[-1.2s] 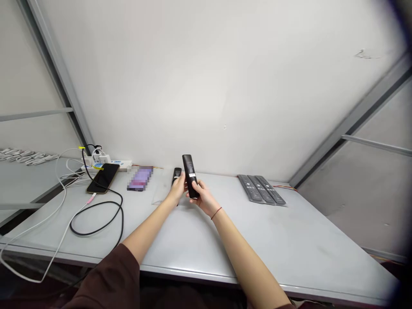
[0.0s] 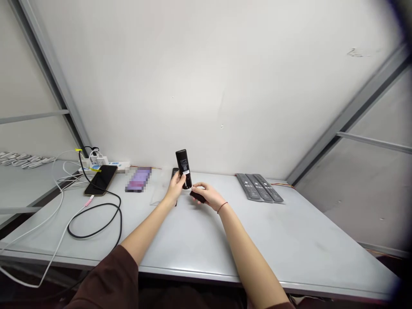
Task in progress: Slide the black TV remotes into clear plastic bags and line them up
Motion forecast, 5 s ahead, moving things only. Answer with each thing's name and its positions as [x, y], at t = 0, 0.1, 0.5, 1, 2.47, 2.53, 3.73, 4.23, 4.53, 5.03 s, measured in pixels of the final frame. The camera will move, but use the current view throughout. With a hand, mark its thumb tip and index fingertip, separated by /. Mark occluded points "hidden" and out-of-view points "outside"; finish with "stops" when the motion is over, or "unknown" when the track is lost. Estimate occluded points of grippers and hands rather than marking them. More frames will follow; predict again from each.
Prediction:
black TV remote: [184, 169] [182, 169] [193, 197] [192, 197] [184, 180] stops
black battery cover: [198, 197] [202, 194] [207, 196] [206, 197] [190, 203] [189, 204] hidden [183, 200] stops
black TV remote: [247, 187] [247, 187] [247, 187] [247, 187] [247, 187] [247, 187] [247, 187] [244, 187] [233, 182] [208, 172]
clear plastic bag: [247, 187] [247, 187] [247, 187] [247, 187] [247, 187] [247, 187] [247, 187] [244, 187] [233, 183] [208, 176]
left hand: [186, 174]/[186, 171] [185, 173]/[186, 172] [197, 193]/[194, 188] [196, 215]/[196, 211] [183, 190]/[186, 188] [180, 188]/[185, 184] [200, 197]/[211, 188] unknown
right hand: [192, 187]/[194, 187] [197, 188]/[199, 186] [203, 193]/[207, 189] [202, 192]/[206, 189] [193, 211]/[187, 199] [193, 211]/[187, 200] [241, 190]/[249, 190] [238, 193]/[248, 192] unknown

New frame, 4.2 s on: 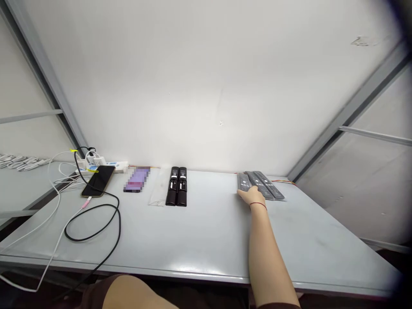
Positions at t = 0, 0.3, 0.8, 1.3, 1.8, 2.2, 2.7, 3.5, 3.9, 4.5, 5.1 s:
black TV remote: [244, 185] [233, 181] [206, 172] [183, 168] [175, 178] [177, 190] [184, 191] [202, 183] [201, 183] [200, 183] [191, 183]
clear plastic bag: [244, 185] [232, 182] [206, 175] [184, 176] [172, 168] [167, 160] [143, 161] [159, 186] stops

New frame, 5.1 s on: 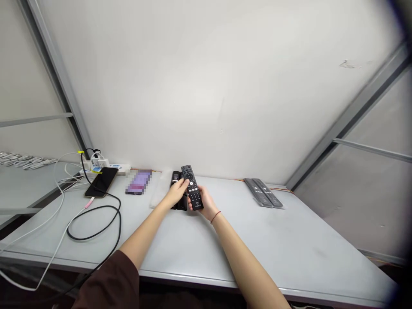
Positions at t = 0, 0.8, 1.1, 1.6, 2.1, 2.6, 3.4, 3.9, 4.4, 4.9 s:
black TV remote: [192, 187] [193, 177] [194, 177] [192, 177] [190, 172] [205, 201] [203, 203] [192, 187] [193, 184] [194, 183]
black battery cover: hidden hidden hidden hidden [196, 192] [215, 197] [212, 199] [204, 198] [201, 203] [197, 207]
left hand: [188, 179]/[191, 181] [191, 179]/[195, 184] [193, 181]/[194, 183] [192, 182]/[193, 178] [189, 179]/[188, 173] [204, 200]/[204, 195] [205, 221]/[203, 221] [195, 199]/[195, 198] [195, 196]/[193, 196] [180, 199]/[184, 195]

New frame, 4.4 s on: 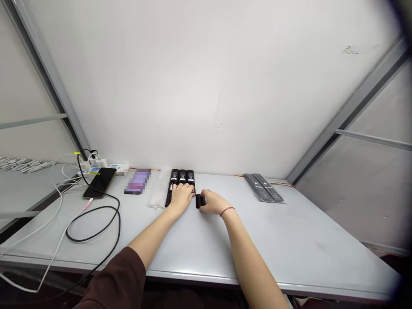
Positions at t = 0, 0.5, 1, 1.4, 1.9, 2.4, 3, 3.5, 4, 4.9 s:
black battery cover: [200, 201] [196, 205] [191, 201] stops
black TV remote: [257, 187] [257, 187] [257, 187] [257, 187] [254, 184] [226, 183] [183, 180] [174, 183] [179, 193] [205, 188]
clear plastic bag: [257, 187] [257, 187] [257, 187] [257, 187] [254, 184] [227, 185] [184, 186] [173, 176] [171, 169] [160, 183]
left hand: [194, 193]/[192, 193] [179, 198]/[183, 193] [178, 207]/[184, 199] [183, 207]/[184, 198] [187, 192]/[186, 190] [188, 191]/[188, 191] [177, 172]/[189, 174] [164, 165]/[180, 166] [166, 164]/[173, 162] [160, 176]/[158, 171]
right hand: [203, 208]/[200, 200] [200, 213]/[197, 203] [194, 207]/[191, 202] [203, 199]/[204, 189] [249, 192]/[254, 190] unknown

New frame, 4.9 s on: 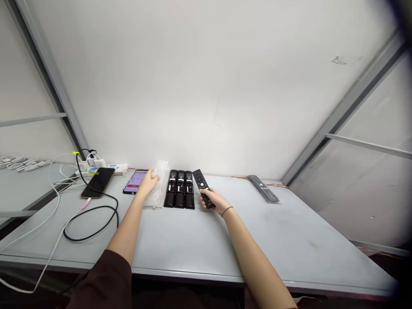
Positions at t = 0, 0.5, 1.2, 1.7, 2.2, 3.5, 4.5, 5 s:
black TV remote: [203, 188] [202, 188] [201, 189] [200, 190] [191, 190] [188, 180] [189, 178] [209, 212]
black battery cover: hidden hidden hidden hidden hidden hidden [207, 191] [219, 202]
left hand: [158, 176]/[156, 171] [163, 181]/[165, 177] [166, 184]/[168, 179] [166, 186]/[168, 182] [184, 174]/[189, 177] [191, 180]/[195, 182] [193, 182]/[194, 180] [213, 214]/[212, 202]
right hand: [200, 191]/[202, 192] [198, 192]/[201, 192] [196, 192]/[200, 193] [196, 192]/[199, 194] [195, 187]/[188, 193] [191, 185]/[188, 193] [203, 189]/[203, 189] [215, 197]/[216, 196]

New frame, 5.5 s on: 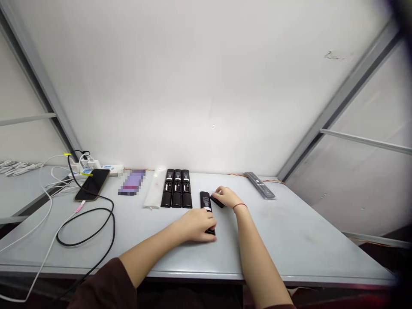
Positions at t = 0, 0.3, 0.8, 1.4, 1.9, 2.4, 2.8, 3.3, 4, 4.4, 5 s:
black TV remote: [207, 212] [204, 200] [198, 187] [195, 182] stops
black battery cover: [217, 201] [217, 201] [212, 201] [208, 201] [204, 205] [198, 202] stops
black TV remote in clear bag: [259, 185] [259, 185] [259, 185] [259, 185] [259, 185] [259, 185] [259, 185] [259, 185] [256, 188] [211, 178] [176, 181]
left hand: [219, 241]/[211, 231] [212, 220]/[208, 216] [206, 201]/[205, 199] [200, 194]/[198, 192] [198, 191]/[198, 188] [188, 207]/[190, 198] [186, 207]/[189, 198] [188, 207]/[189, 197] [188, 196]/[189, 190] [186, 185]/[187, 184] [170, 172]/[180, 174]

